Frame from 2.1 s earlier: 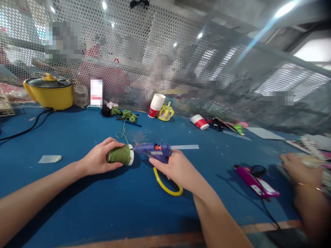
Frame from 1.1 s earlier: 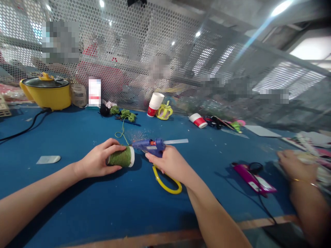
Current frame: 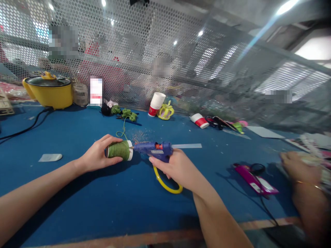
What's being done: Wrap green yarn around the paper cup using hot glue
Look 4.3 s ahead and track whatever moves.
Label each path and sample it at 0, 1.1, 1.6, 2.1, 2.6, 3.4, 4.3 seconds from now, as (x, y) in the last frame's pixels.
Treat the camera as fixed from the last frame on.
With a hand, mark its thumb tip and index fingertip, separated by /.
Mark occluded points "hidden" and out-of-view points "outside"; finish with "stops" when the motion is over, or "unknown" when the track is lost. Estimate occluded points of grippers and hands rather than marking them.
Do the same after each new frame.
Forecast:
paper cup wrapped in green yarn: (121, 150) (122, 152) (124, 151) (129, 160) (130, 161) (129, 164) (130, 161)
blue hot glue gun: (156, 149) (156, 137) (161, 136) (166, 140) stops
strand of green yarn: (124, 132) (124, 132) (124, 132) (124, 132) (126, 135) stops
left hand: (121, 158)/(122, 142) (121, 159)/(126, 143) (121, 159)/(128, 145) (122, 166)/(134, 158) (123, 168)/(135, 157) (127, 173)/(131, 153) (126, 173)/(131, 152)
right hand: (152, 156)/(152, 162) (150, 146)/(155, 151) (158, 135)/(161, 139) (136, 136)/(128, 148) (130, 148)/(133, 150) (139, 139)/(138, 136) (137, 141)/(137, 137)

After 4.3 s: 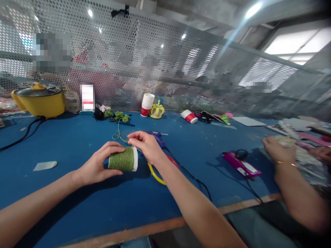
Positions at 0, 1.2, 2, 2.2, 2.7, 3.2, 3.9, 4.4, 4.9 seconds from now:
paper cup wrapped in green yarn: (124, 159) (119, 149) (121, 160) (121, 162) (122, 164) (121, 164) (119, 157) (117, 152) (116, 152)
blue hot glue gun: (156, 137) (156, 137) (156, 137) (156, 137) (156, 137) (156, 137) (154, 135) (149, 137) (146, 141)
left hand: (121, 171)/(124, 151) (119, 160)/(117, 140) (122, 167)/(125, 145) (121, 168)/(126, 147) (122, 171)/(128, 149) (122, 171)/(126, 153) (120, 167)/(124, 148) (118, 161)/(120, 143) (116, 158)/(120, 143)
right hand: (129, 140)/(129, 137) (126, 146)/(128, 150) (131, 133)/(118, 139) (131, 132)/(117, 137) (123, 129)/(110, 133) (79, 134)/(96, 147) (155, 142)/(155, 137) (145, 146)/(146, 148) (142, 149)/(146, 154)

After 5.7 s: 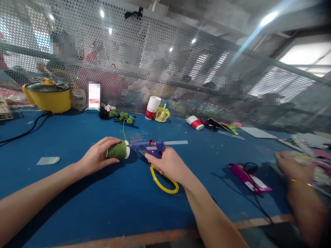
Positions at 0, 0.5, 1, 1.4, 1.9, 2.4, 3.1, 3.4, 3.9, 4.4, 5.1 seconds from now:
blue hot glue gun: (151, 147) (150, 149) (151, 147) (150, 147) (151, 147) (150, 148) (150, 147) (150, 145) (160, 131) hidden hidden
left hand: (119, 158)/(121, 141) (118, 156)/(119, 139) (119, 159)/(122, 143) (120, 163)/(125, 146) (119, 161)/(123, 144) (119, 158)/(120, 141) (119, 160)/(122, 143) (119, 161)/(123, 145) (118, 157)/(121, 142) (121, 161)/(124, 144) (121, 165)/(123, 139)
right hand: (146, 154)/(150, 161) (147, 156)/(147, 160) (147, 154)/(152, 164) (147, 152)/(153, 162) (147, 153)/(153, 163) (147, 155)/(151, 163) (146, 153)/(152, 162) (145, 152)/(149, 157) (155, 134)/(157, 140) (134, 144)/(135, 143) (130, 141)/(130, 135)

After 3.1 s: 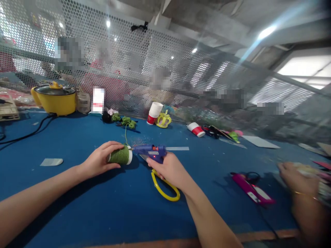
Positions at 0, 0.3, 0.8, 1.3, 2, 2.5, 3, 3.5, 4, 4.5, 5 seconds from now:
paper cup wrapped in green yarn: (121, 156) (122, 157) (121, 154) (123, 157) (124, 159) (126, 162) (127, 162) (127, 160) (122, 162) (123, 165) (125, 169)
blue hot glue gun: (153, 152) (152, 150) (162, 137) hidden hidden (160, 147) stops
left hand: (121, 164)/(124, 147) (121, 165)/(125, 149) (120, 162)/(124, 146) (122, 165)/(126, 149) (123, 169)/(125, 144) (125, 172)/(127, 151) (125, 173)/(128, 153) (125, 175)/(127, 149) (127, 166)/(125, 153) (127, 170)/(127, 155) (127, 175)/(125, 145)
right hand: (147, 158)/(153, 167) (147, 157)/(150, 162) (157, 139)/(158, 145) (136, 149)/(137, 148) (132, 146)/(132, 140) (132, 145)/(134, 141) (132, 148)/(134, 144) (134, 147)/(135, 143) (131, 150)/(132, 146) (131, 151)/(132, 147) (124, 155)/(126, 148)

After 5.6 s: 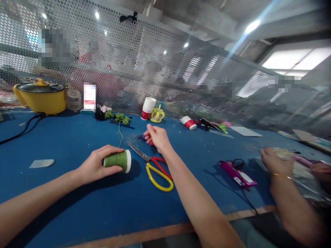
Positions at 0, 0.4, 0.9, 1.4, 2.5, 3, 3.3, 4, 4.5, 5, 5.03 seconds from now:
paper cup wrapped in green yarn: (118, 161) (117, 156) (113, 151) (111, 150) (115, 155) (113, 151) (113, 149) (112, 149) (115, 153) stops
blue hot glue gun: (151, 138) (152, 138) (147, 143) (145, 150) (145, 148) (145, 149) (145, 151) (145, 151) (144, 148) stops
left hand: (121, 167)/(123, 152) (120, 162)/(119, 147) (117, 155)/(115, 143) (116, 149)/(112, 142) (118, 163)/(119, 146) (117, 156)/(116, 142) (116, 152)/(113, 141) (116, 153)/(113, 141) (118, 160)/(118, 144) stops
right hand: (147, 127)/(145, 135) (153, 144)/(153, 140) (142, 151)/(143, 152) (141, 157)/(140, 159) (141, 154)/(139, 151) (141, 154)/(139, 152) (141, 156)/(140, 154) (141, 156)/(139, 154) (141, 153)/(139, 151) stops

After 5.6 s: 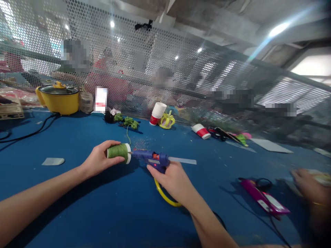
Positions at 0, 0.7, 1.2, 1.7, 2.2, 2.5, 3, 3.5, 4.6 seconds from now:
paper cup wrapped in green yarn: (119, 153) (121, 155) (125, 162) (128, 167) (126, 166) (126, 168) (127, 169) (127, 167) (127, 170)
blue hot glue gun: (154, 159) (165, 135) (157, 143) (162, 148) stops
strand of green yarn: (128, 136) (128, 136) (128, 136) (129, 140) (132, 141) (132, 144) (131, 143) (131, 142) (129, 141)
left hand: (123, 157)/(121, 144) (124, 163)/(124, 146) (125, 174)/(131, 155) (125, 179)/(131, 163) (127, 175)/(129, 153) (128, 176)/(129, 156) (126, 180)/(130, 158) (126, 179)/(132, 158) (127, 179)/(135, 156)
right hand: (150, 164)/(147, 161) (160, 139)/(162, 144) (156, 142)/(162, 148) (125, 156)/(128, 157) (135, 144)/(138, 146) (137, 143)/(140, 145) (133, 148)/(137, 151) (132, 150)/(137, 152) (130, 157)/(132, 157)

